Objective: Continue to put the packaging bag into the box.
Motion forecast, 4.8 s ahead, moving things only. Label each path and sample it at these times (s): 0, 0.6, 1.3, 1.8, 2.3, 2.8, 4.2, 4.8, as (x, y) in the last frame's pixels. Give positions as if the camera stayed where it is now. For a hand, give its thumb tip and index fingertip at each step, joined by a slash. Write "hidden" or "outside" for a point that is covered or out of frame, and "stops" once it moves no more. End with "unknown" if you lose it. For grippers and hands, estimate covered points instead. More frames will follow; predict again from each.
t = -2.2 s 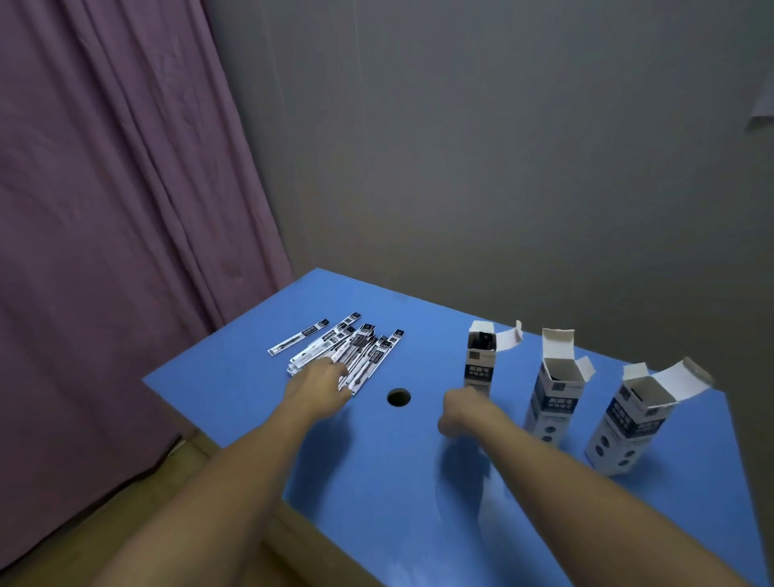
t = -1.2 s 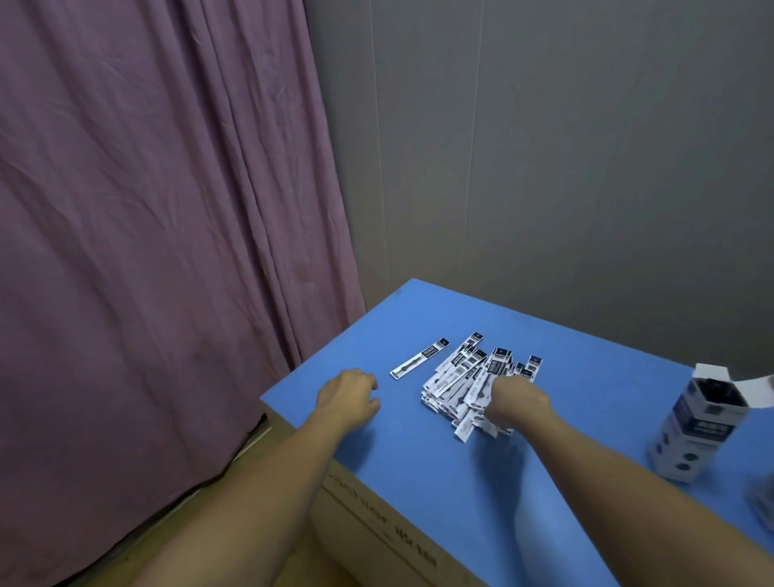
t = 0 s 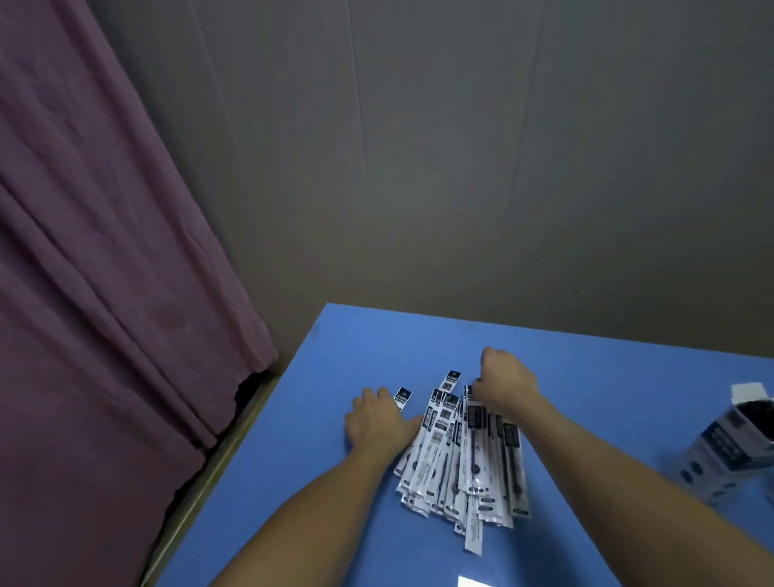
slim black-and-white refill packets: (398, 403) (389, 407) (377, 424) (381, 425) (362, 414) (411, 400) (646, 498) (619, 434)
left hand: (422, 412)/(383, 397) (374, 420)/(370, 414) (381, 400)/(370, 394) (371, 412)/(372, 408) (367, 410)/(354, 401) (410, 398)/(404, 397) (650, 496)/(647, 494) (622, 433)/(624, 435)
right hand: (480, 377)/(487, 368) (482, 374)/(486, 362) (469, 374)/(470, 363) (480, 380)/(482, 369) (491, 413)/(495, 398) (584, 512)/(601, 508) outside (743, 499)/outside

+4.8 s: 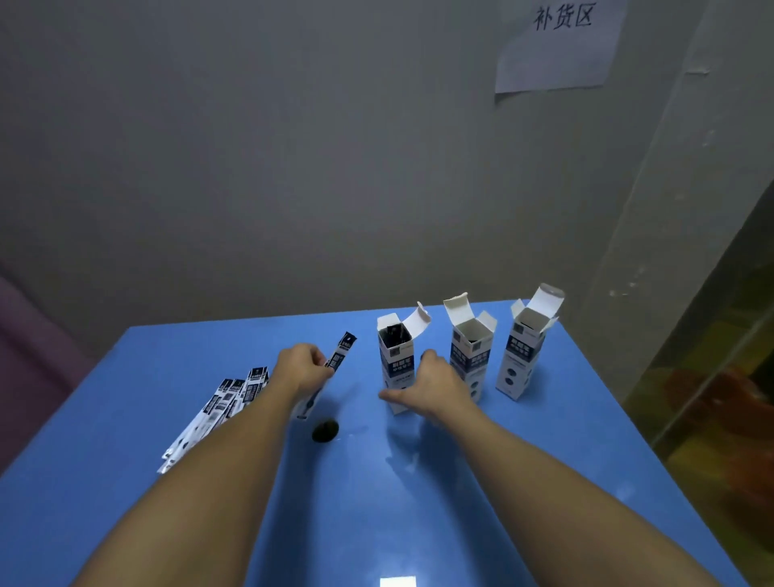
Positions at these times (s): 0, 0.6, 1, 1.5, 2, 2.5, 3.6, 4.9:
open white and navy carton: (398, 363) (389, 363) (373, 352) (363, 348) (359, 347) (363, 348) (382, 364) (407, 376)
slim black-and-white refill packets: (328, 373) (328, 352) (307, 306) (331, 297) (353, 323) (356, 335) hidden hidden
left hand: (325, 371)/(322, 371) (328, 356)/(320, 352) (308, 319)/(307, 309) (330, 305)/(337, 297) (352, 327)/(348, 321) (352, 338)/(357, 318) (379, 346)/(381, 342) (292, 434)/(295, 412)
right hand: (380, 393)/(423, 366) (383, 371)/(392, 352) (371, 371)/(375, 352) (359, 369)/(362, 344) (357, 368)/(358, 342) (364, 370)/(361, 342) (381, 381)/(377, 355) (425, 407)/(431, 388)

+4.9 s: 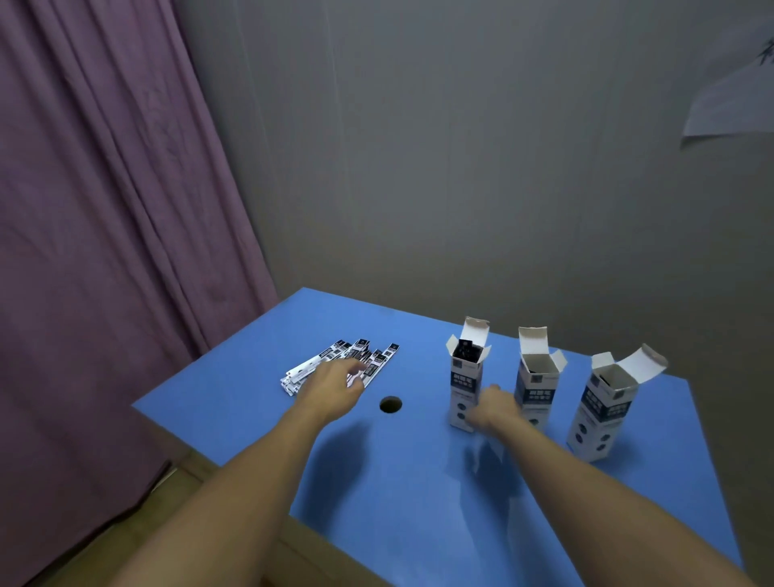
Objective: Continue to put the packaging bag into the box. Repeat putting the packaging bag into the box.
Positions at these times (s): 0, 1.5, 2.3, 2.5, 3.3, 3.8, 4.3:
slim black-and-white refill packets: hidden hidden (343, 366) (343, 366) (349, 359) (349, 359) (327, 344)
left hand: (355, 379)/(364, 368) (238, 378)/(242, 374) (321, 350)/(322, 350) (332, 358)/(329, 357) (344, 369)/(339, 362) (337, 367)/(339, 363) (322, 352)/(320, 355)
right hand: (471, 414)/(486, 404) (326, 376)/(329, 369) (348, 365)/(352, 359) (358, 372)/(363, 365) (368, 368)/(374, 360) (367, 367)/(371, 359) (357, 364)/(365, 358)

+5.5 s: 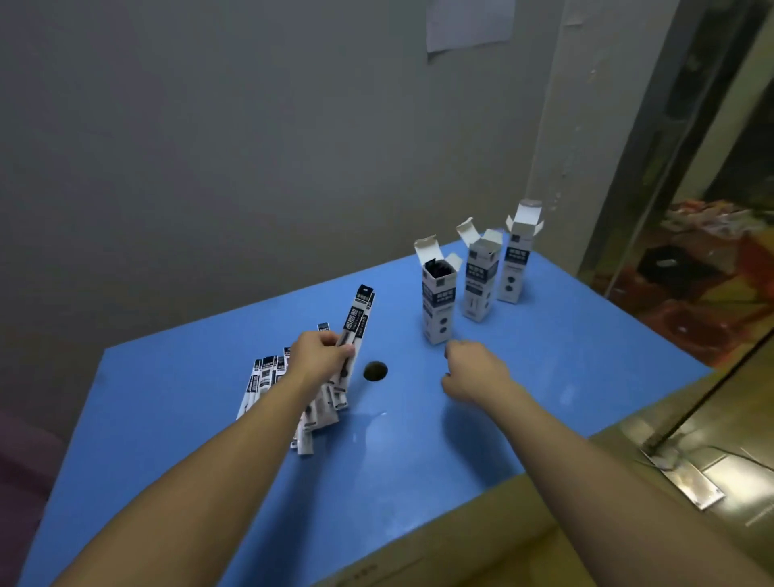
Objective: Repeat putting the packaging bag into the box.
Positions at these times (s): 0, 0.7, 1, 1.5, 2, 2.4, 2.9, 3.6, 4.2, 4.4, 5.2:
open white and navy carton: (439, 300) (439, 300) (439, 300) (439, 300) (437, 299) (430, 290) (427, 289) (427, 298) stops
slim black-and-white refill packets: (352, 335) (384, 319) (380, 309) (377, 293) (391, 277) (398, 221) (426, 231) (433, 234) (420, 239) (422, 239) (435, 275)
left hand: (352, 347)/(351, 347) (387, 329)/(384, 325) (386, 317)/(382, 314) (385, 302)/(379, 300) (402, 287)/(395, 286) (413, 242)/(411, 233) (443, 243)/(439, 232) (444, 255)/(447, 236) (438, 249)/(430, 241) (438, 250)/(435, 243) (443, 277)/(438, 272)
right hand: (451, 371)/(453, 358) (505, 357)/(499, 340) (483, 334)/(477, 317) (441, 313)/(444, 281) (441, 302)/(438, 282) (442, 304)/(435, 280) (438, 302)/(427, 276) (437, 312)/(429, 285) (437, 312)/(429, 286) (436, 315)/(428, 287) (432, 316)/(426, 291)

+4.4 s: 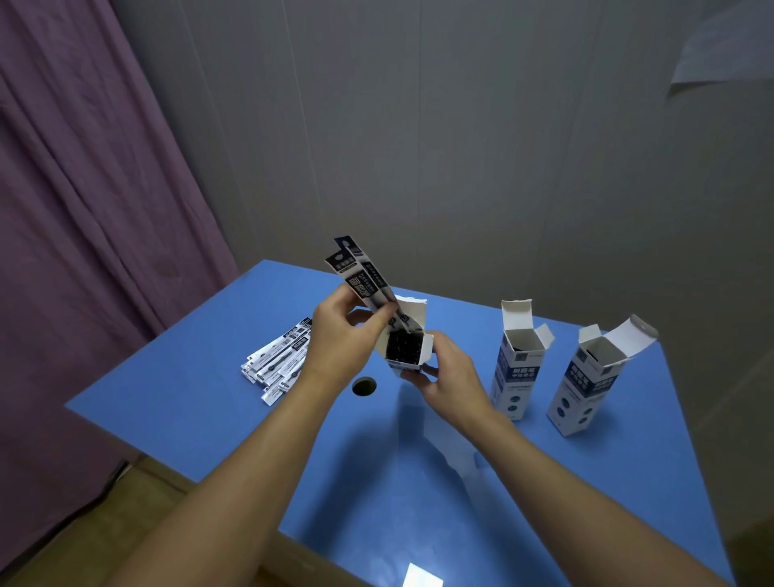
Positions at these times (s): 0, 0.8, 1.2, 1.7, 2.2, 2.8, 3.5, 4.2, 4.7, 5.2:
open white and navy carton: (405, 351) (403, 351) (397, 353) (397, 358) (396, 359) (395, 361) (398, 364) (398, 366) (453, 360) (446, 357)
slim black-and-white refill packets: (375, 287) (389, 329) (385, 331) (392, 339) hidden hidden hidden hidden hidden hidden
left hand: (391, 306)/(388, 297) (398, 336)/(395, 328) (398, 336)/(398, 323) (388, 336)/(393, 328) (393, 338)/(394, 339) (391, 335)/(383, 336) (397, 342)/(392, 336) (384, 332)/(387, 330) (293, 367)/(297, 356) (258, 403)/(257, 386)
right hand: (403, 372)/(411, 341) (394, 369)/(404, 343) (390, 374)/(400, 348) (396, 378)/(403, 351) (396, 378)/(397, 348) (394, 382)/(400, 358) (398, 384)/(403, 355) (400, 384)/(408, 357) (447, 365)/(468, 354) (430, 394)/(432, 398)

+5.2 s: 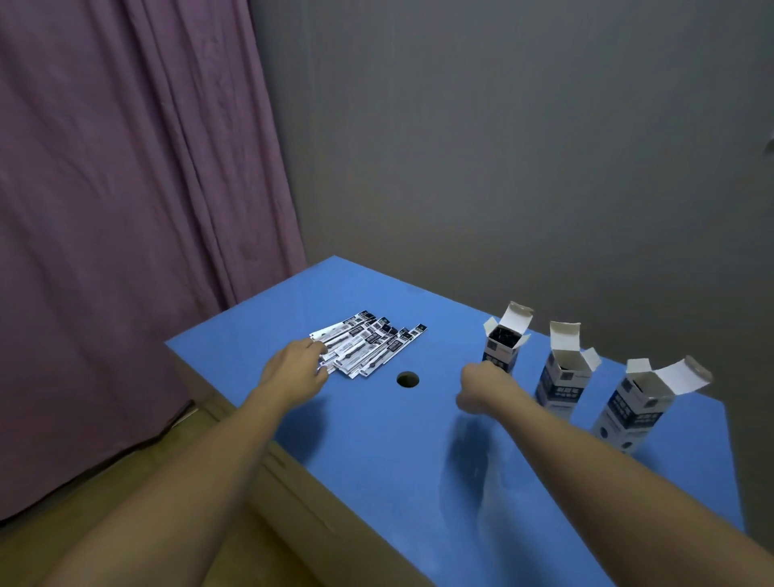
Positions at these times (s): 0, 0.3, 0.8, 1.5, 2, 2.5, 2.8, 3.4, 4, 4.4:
slim black-and-white refill packets: hidden hidden hidden hidden (334, 319) (341, 318) (335, 312) (334, 301) (371, 316) (411, 333)
left hand: (323, 367)/(323, 353) (260, 362)/(260, 348) (181, 368)/(189, 358) (230, 322)/(237, 316) (312, 319)/(310, 318) (326, 324)/(332, 325) (321, 320)/(326, 320) (321, 309)/(323, 309) (360, 320)/(360, 322) (398, 337)/(396, 339)
right hand: (473, 392)/(474, 395) (390, 371)/(392, 366) (294, 367)/(301, 352) (312, 326)/(317, 315) (369, 310)/(375, 302) (391, 317)/(396, 309) (385, 318)/(391, 310) (380, 328)/(386, 321) (396, 377)/(405, 371) (453, 432)/(469, 426)

